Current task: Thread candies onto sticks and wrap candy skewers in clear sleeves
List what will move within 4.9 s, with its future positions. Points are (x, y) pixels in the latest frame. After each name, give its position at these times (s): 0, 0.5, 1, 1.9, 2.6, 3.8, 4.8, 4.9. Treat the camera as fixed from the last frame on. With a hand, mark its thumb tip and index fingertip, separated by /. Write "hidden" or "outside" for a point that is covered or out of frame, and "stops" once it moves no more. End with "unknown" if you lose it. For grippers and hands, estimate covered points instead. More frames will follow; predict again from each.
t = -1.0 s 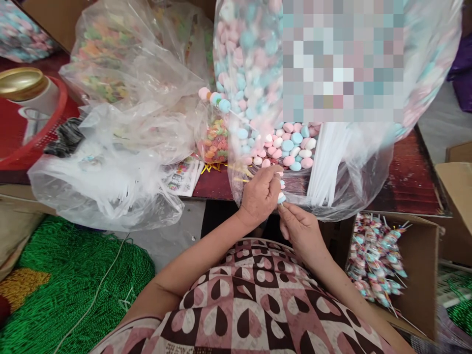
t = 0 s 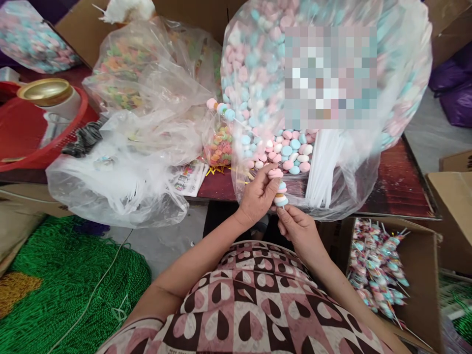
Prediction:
right hand: (277, 208)/(270, 212) (275, 208)/(273, 216) (275, 206)/(271, 213) (278, 204)/(276, 190) (281, 200)/(279, 187) stops

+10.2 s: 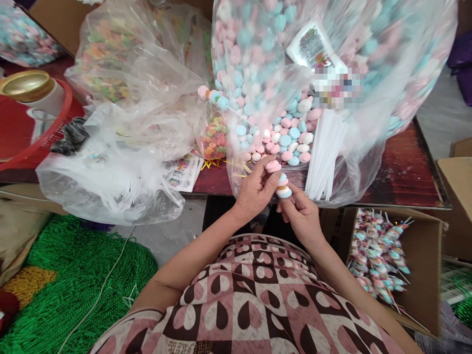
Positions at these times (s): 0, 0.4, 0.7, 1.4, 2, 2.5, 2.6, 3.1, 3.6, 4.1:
pastel candy skewer: (280, 180) (280, 180) (280, 180) (280, 180) (279, 177) (262, 167) (255, 164) (240, 142) (226, 119) (211, 97)
left hand: (278, 173)/(275, 158) (279, 173)/(276, 158) (279, 173)/(276, 158) (278, 173)/(275, 157) (275, 168)/(268, 146) (270, 174)/(249, 143) (264, 172)/(241, 139) unknown
right hand: (282, 196)/(279, 180) (281, 196)/(279, 180) (281, 195)/(279, 179) (282, 195)/(279, 180) (286, 200)/(280, 197) (277, 199)/(270, 192) (283, 186)/(278, 179) (276, 183)/(272, 178) (277, 184)/(272, 179) (315, 159)/(323, 156)

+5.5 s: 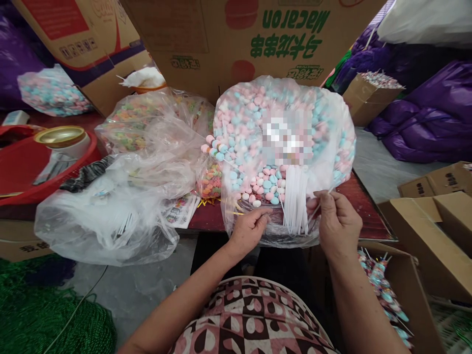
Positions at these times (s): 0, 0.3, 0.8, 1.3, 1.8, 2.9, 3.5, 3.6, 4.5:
white plastic stick: hidden (278, 224) (281, 236) (281, 244) (315, 216) (302, 220) (290, 208) (289, 205) (286, 224)
left hand: (267, 216)/(273, 209) (272, 206)/(278, 197) (277, 214)/(279, 209) (277, 213)/(274, 212) (285, 234)/(292, 224) (282, 230)/(289, 223) (261, 205)/(261, 200) (259, 207)/(259, 203) (265, 206)/(266, 202)
right hand: (321, 195)/(311, 194) (277, 228)/(269, 227) (276, 234)/(270, 231) (278, 232)/(270, 231) (324, 206)/(328, 205) (311, 208)/(312, 208) (279, 198)/(277, 203) (276, 197)/(275, 198) (271, 203)/(277, 213)

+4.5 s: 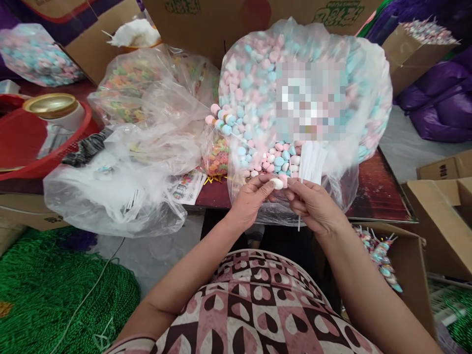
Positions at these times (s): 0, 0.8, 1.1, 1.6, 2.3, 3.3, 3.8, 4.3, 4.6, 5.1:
white plastic stick: (300, 202) (295, 200) (292, 203) (285, 217) (298, 231) (287, 206) (296, 209) (291, 209) (285, 212) (287, 211)
white and pink marshmallow: (277, 183) (277, 188) (271, 186) (269, 186) (274, 190) (286, 203) (292, 198) (287, 200) (280, 202) (282, 202)
left hand: (278, 182)/(277, 179) (280, 187)/(278, 184) (274, 181)/(273, 184) (272, 180)/(268, 183) (277, 192)/(276, 185) (285, 206)/(291, 197) (273, 176)/(267, 174) (264, 180)/(265, 180) (262, 181)/(263, 183) (271, 189)/(272, 191)
right hand: (285, 179)/(289, 191) (280, 189)/(279, 196) (283, 193)/(277, 187) (278, 212)/(267, 209) (280, 209)/(269, 212) (285, 208)/(285, 223) (290, 206)/(284, 212) (287, 209)/(279, 215) (279, 212)/(272, 218) (283, 210)/(276, 217)

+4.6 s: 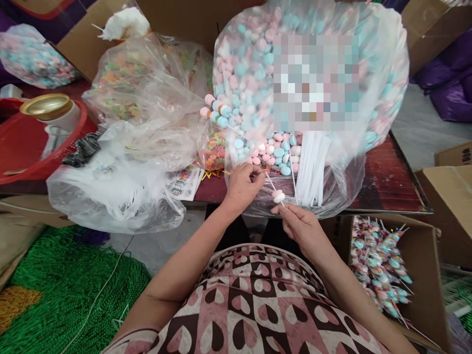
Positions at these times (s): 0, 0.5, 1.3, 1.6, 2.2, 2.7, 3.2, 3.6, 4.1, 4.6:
white plastic stick: (284, 206) (286, 205) (288, 206) (298, 202) (291, 205) (287, 208) (285, 208) (284, 209) (295, 203) (302, 179)
white and pink marshmallow: (279, 196) (281, 196) (282, 197) (292, 192) (286, 196) (282, 199) (280, 200) (280, 200) (291, 194) (297, 163)
small red gummy candy: (266, 172) (269, 177) hidden hidden (220, 151) hidden hidden hidden hidden hidden
left hand: (260, 174)/(261, 176) (269, 182)/(270, 185) (261, 171)/(264, 174) (249, 174)/(251, 177) (214, 153)/(219, 156) (194, 134)/(199, 134) (209, 130)/(212, 132) (196, 124)/(199, 126) (212, 123)/(219, 127) (263, 182)/(264, 180)
right hand: (278, 206)/(271, 212) (282, 204)/(275, 211) (285, 205)/(279, 212) (293, 201)/(285, 206) (286, 204)/(278, 211) (283, 206)/(275, 213) (281, 207)/(273, 214) (281, 208)/(273, 216) (289, 203)/(282, 208) (289, 177)/(285, 177)

